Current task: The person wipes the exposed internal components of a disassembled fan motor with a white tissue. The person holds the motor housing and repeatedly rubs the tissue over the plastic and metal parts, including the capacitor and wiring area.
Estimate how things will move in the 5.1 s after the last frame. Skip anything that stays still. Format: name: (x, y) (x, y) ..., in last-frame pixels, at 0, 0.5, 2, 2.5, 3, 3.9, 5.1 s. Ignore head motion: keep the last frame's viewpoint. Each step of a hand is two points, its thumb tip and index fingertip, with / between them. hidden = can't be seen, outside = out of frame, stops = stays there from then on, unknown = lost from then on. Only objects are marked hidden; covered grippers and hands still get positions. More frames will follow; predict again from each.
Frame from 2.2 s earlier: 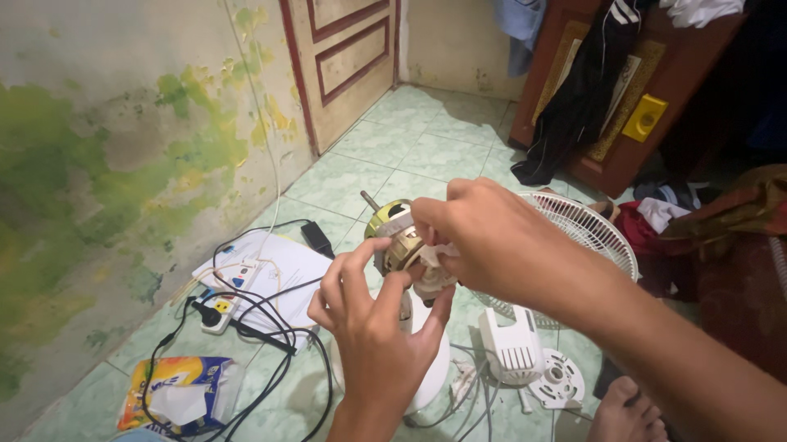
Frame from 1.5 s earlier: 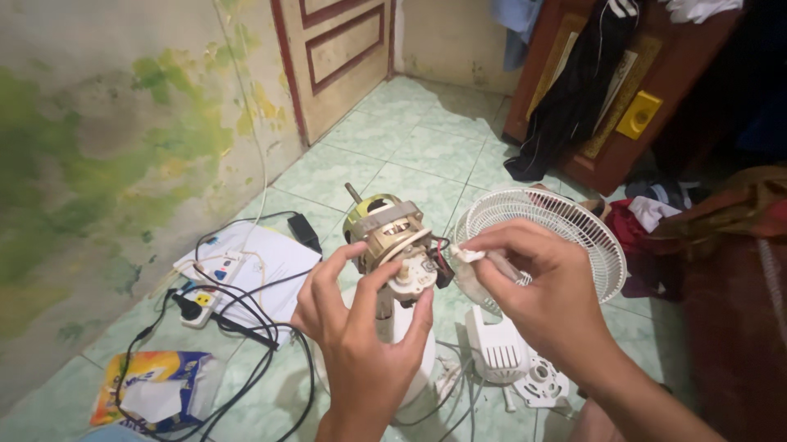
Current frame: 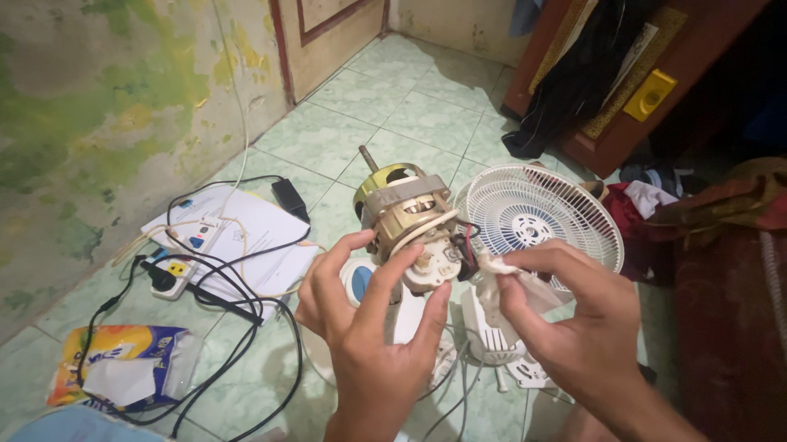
white tissue: (507, 280) (501, 294) (482, 274) (474, 263) (479, 270) (467, 272) (454, 265)
left hand: (446, 295)/(415, 250) (446, 297)/(414, 252) (434, 293)/(388, 251) (425, 292)/(392, 249) (422, 293)/(392, 252) (437, 303)/(409, 258) (442, 299)/(418, 261)
right hand: (506, 279)/(502, 259) (489, 295)/(502, 277) (491, 286)/(491, 263) (471, 270)/(470, 250) (470, 277)/(471, 251) (471, 276)/(469, 242) (461, 287)/(445, 257)

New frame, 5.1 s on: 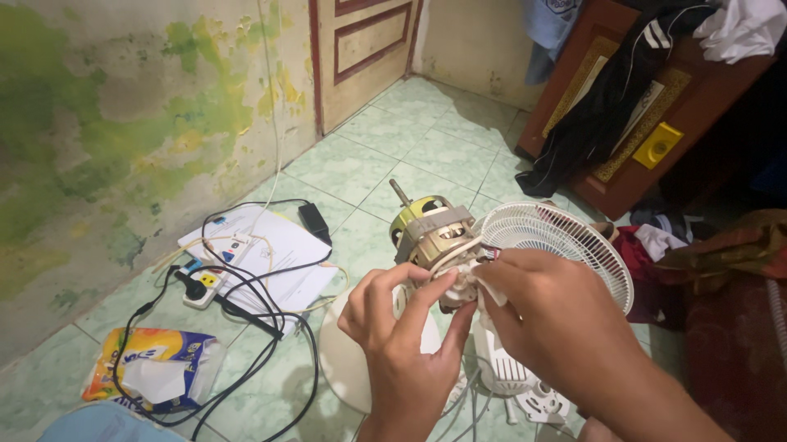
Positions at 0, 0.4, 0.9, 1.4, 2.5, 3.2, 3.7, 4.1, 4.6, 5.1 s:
white tissue: (482, 282) (489, 272) (483, 287) (491, 286) (485, 284) (486, 287) (483, 288) (490, 294) (525, 301) (521, 297)
left hand: (469, 313)/(452, 277) (466, 314)/(451, 276) (466, 313)/(449, 275) (466, 313)/(449, 276) (466, 313)/(457, 275) (455, 306)/(452, 276) (464, 305)/(452, 275) (465, 306)/(452, 273) (468, 326)/(453, 289) (480, 334)/(470, 289)
right hand: (488, 302)/(474, 275) (491, 279)/(487, 256) (483, 300)/(477, 281) (482, 291)/(478, 275) (493, 303)/(475, 269) (498, 300)/(470, 258) (500, 304)/(473, 260) (512, 317)/(481, 273) (521, 302)/(510, 270) (528, 283)/(511, 288)

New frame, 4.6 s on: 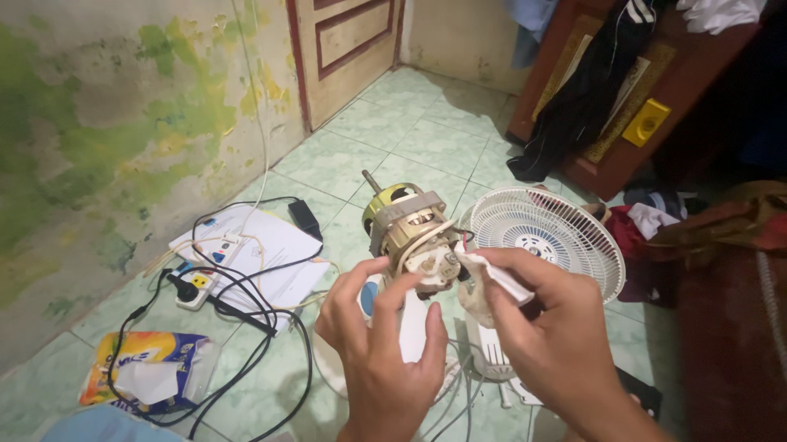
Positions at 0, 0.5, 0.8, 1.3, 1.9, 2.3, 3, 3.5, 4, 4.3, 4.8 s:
white tissue: (489, 282) (489, 280) (484, 304) (488, 281) (494, 282) (482, 254) (459, 264) (478, 258) (464, 259) (444, 257) (439, 257)
left hand: (434, 311)/(414, 275) (445, 318)/(429, 273) (461, 298)/(459, 258) (455, 293)/(450, 266) (478, 322)/(468, 277) (430, 298)/(412, 249) (445, 299)/(430, 254) (448, 276)/(430, 245) (447, 274)/(427, 252) (445, 279)/(426, 260) (437, 287)/(428, 266)
right hand: (485, 285)/(474, 253) (494, 265)/(480, 271) (479, 287)/(465, 301) (502, 276)/(504, 261) (485, 275)/(479, 252) (458, 250)/(460, 240) (457, 276)/(454, 249) (458, 252)/(468, 241) (457, 268)/(458, 247) (459, 280)/(448, 251) (452, 277)/(444, 252)

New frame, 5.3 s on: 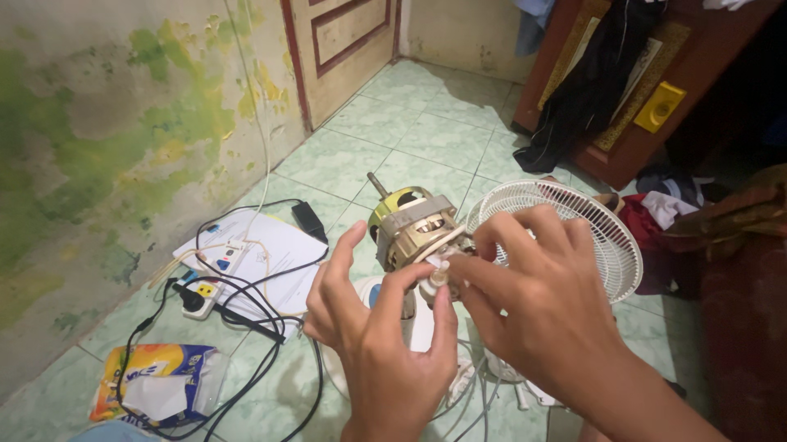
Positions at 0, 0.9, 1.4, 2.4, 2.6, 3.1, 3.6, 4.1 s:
white tissue: (443, 265) (450, 269) (449, 268) (460, 279) (466, 279) (459, 267) (467, 268) (468, 276)
right hand: (464, 290)/(456, 270) (456, 316)/(442, 282) (463, 321)/(447, 283) (478, 305)/(471, 285) (491, 285)/(490, 268) (461, 301)/(456, 276) (460, 310)/(450, 286) (463, 317)/(444, 282)

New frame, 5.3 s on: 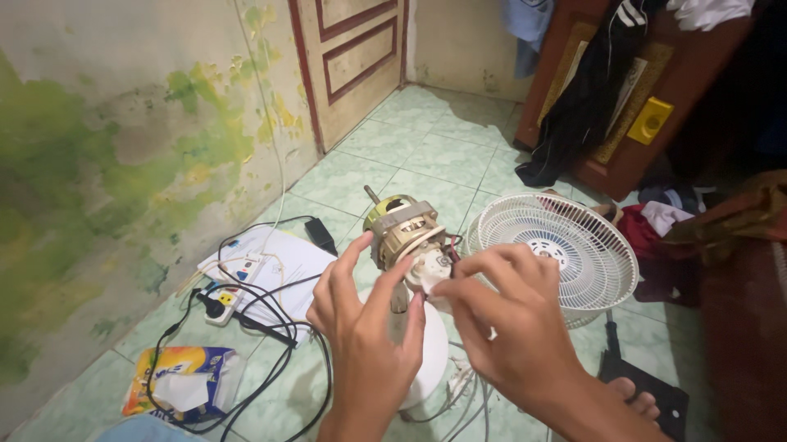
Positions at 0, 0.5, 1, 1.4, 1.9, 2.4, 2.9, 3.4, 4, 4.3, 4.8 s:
white tissue: (433, 285) (450, 296) (423, 296) (420, 302) (458, 334) (455, 324) (444, 348) (437, 350) (432, 359) (438, 369) (456, 355)
left hand: (420, 304)/(410, 259) (406, 308)/(400, 280) (396, 314)/(410, 278) (400, 306)/(408, 283) (435, 349)/(406, 307) (438, 341)/(434, 317) (396, 350)/(413, 330) (422, 363)/(412, 345) (389, 347)/(386, 332) (432, 368)/(431, 349) (443, 377)/(437, 375)
right hand: (456, 307)/(440, 293) (469, 305)/(464, 289) (430, 294)/(437, 278) (431, 313)/(428, 296) (462, 322)/(466, 314) (465, 341)/(451, 334) (465, 347)/(439, 327) (445, 351)/(436, 315) (453, 342)/(447, 324) (448, 350)/(445, 332) (475, 320)/(474, 305)

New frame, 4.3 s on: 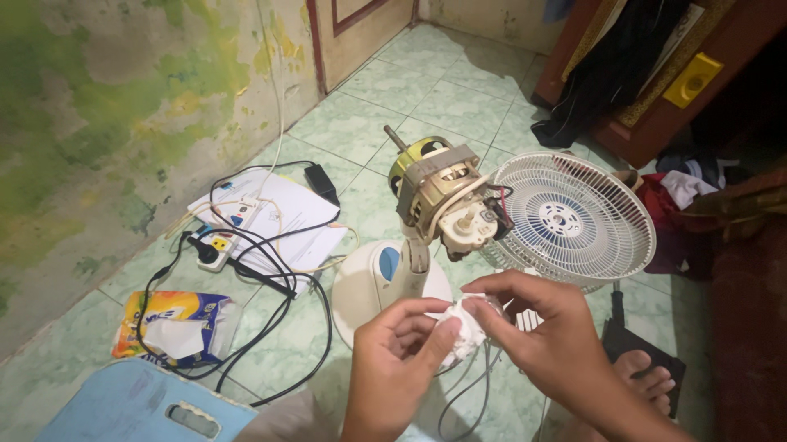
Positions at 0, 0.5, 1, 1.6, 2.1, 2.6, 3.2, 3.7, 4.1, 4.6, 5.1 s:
white tissue: (460, 329) (479, 315) (455, 324) (453, 311) (478, 318) (465, 301) (528, 306) (483, 253) (471, 265) (462, 265) (460, 278)
left hand: (454, 328)/(452, 308) (462, 337)/(454, 334) (453, 331)/(449, 335) (441, 316)/(437, 297) (465, 327)/(454, 305) (437, 303)/(452, 307) (434, 266)/(420, 223) (457, 262)/(463, 218) (455, 256)/(461, 215) stops
right hand: (473, 310)/(470, 291) (505, 279)/(505, 263) (490, 305)/(491, 285) (482, 316)/(474, 288) (482, 306)/(487, 292) (467, 332)/(470, 295) (520, 317)/(506, 293) (504, 232)/(499, 226) (480, 257)/(502, 237) (471, 260)/(473, 248) (459, 271)/(458, 261)

